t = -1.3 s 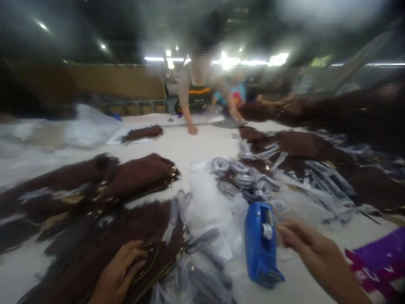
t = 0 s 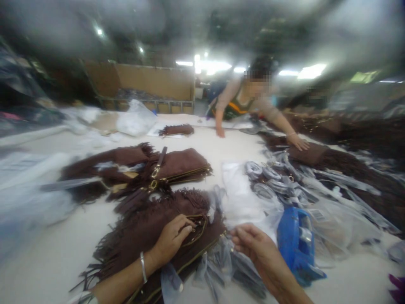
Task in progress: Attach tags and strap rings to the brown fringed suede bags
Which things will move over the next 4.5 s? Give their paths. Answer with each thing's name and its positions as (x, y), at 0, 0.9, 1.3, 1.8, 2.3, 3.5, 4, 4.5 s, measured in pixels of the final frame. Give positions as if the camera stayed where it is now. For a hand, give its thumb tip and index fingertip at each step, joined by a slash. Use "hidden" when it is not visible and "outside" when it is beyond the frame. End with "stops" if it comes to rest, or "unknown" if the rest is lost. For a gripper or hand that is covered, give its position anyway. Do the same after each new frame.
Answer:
brown fringed suede bag: (155, 236) (155, 233) (156, 232) (157, 234) (156, 237) (159, 223) (184, 207) (184, 207)
left hand: (191, 227)/(195, 230) (191, 228)/(195, 229) (193, 225)/(193, 231) (188, 232)/(194, 235) (188, 241)/(193, 234) (189, 235)/(187, 240) (232, 199)/(235, 203) (262, 192)/(263, 192)
right hand: (240, 230)/(237, 231) (203, 221)/(202, 222) (199, 224)/(198, 225) (201, 229)/(199, 231) (201, 232)/(198, 234) (199, 234)/(196, 237) unknown

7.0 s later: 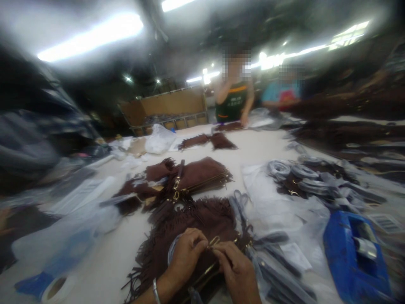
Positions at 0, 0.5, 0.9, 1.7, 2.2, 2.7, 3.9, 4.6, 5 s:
brown fringed suede bag: (189, 239) (186, 240) (187, 242) (184, 247) (183, 249) (183, 252) (183, 247) stops
coiled plastic-wrapped strap: (182, 251) (189, 244) (189, 244) (189, 246) (188, 246) (187, 246) (190, 243) stops
left hand: (207, 242)/(207, 249) (215, 242)/(218, 249) (215, 246)/(219, 241) (216, 248)/(217, 250) (216, 245)/(218, 251) (217, 245)/(217, 252) (221, 252)/(213, 258) (216, 254)/(216, 258) (218, 245)/(215, 256)
right hand: (218, 252)/(212, 255) (224, 242)/(221, 243) (222, 246)/(221, 246) (223, 248)/(222, 252) (223, 248)/(221, 252) (224, 248)/(223, 251) (221, 251)/(229, 252) (221, 252)/(226, 255) (221, 251)/(226, 257)

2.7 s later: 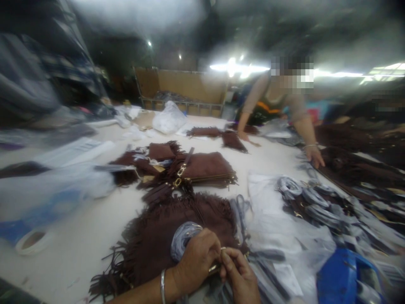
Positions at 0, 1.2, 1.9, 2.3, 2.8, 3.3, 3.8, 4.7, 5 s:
brown fringed suede bag: (172, 239) (174, 229) (177, 241) (181, 231) (183, 225) (180, 231) (175, 253) (180, 247) (184, 250)
coiled plastic-wrapped strap: (186, 241) (188, 237) (189, 240) (189, 239) (189, 237) (189, 239) (193, 242) (275, 282) (218, 272)
left hand: (218, 249)/(218, 257) (221, 257)/(212, 261) (215, 257)/(215, 262) (220, 250)/(214, 260) (216, 252)/(210, 258) (217, 250)/(210, 258) (183, 242)/(188, 223) (208, 244)/(203, 248) (210, 237)/(203, 241)
right hand: (225, 254)/(221, 256) (221, 256)/(226, 258) (223, 258)/(223, 261) (222, 257)/(223, 262) (220, 257)/(218, 265) (219, 254)/(217, 260) (248, 272)/(243, 263) outside/(271, 290) (243, 294)/(226, 277)

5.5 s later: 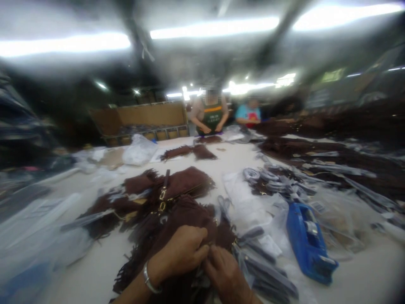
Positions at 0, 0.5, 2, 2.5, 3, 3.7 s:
brown fringed suede bag: (174, 241) (170, 255) (191, 227) (173, 253) stops
clear plastic bag of tags: (339, 228) (339, 228) (339, 228) (339, 228) (355, 220) (355, 221)
left hand: (205, 248)/(200, 250) (210, 246)/(205, 250) (195, 246)/(201, 237) unknown
right hand: (208, 263)/(201, 261) (197, 257)/(191, 257) (224, 238)/(222, 226) (308, 205)/(297, 205) (335, 229)/(323, 221) (351, 222)/(354, 220)

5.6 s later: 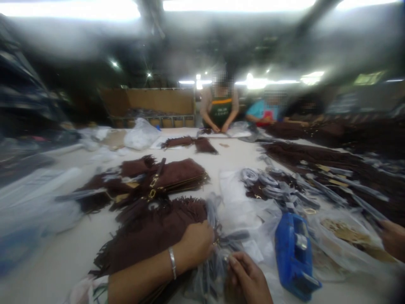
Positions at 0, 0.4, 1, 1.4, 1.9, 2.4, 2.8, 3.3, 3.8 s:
plastic-wrapped wrist strap: (212, 215) (211, 211) (196, 206) (200, 209) (196, 201) (193, 200) (193, 201) (195, 208) (196, 208)
brown paper tag with string: (229, 274) (218, 257) (205, 237) (207, 233) (212, 232) (208, 230) (204, 230) (204, 235) (199, 230)
left hand: (213, 246)/(211, 241) (211, 225)/(209, 228) (204, 217)/(202, 219) (205, 233)/(204, 224) (202, 223)/(200, 222) (201, 224)/(200, 221) (201, 223)/(199, 221) (196, 236)/(196, 238) (189, 224)/(190, 227)

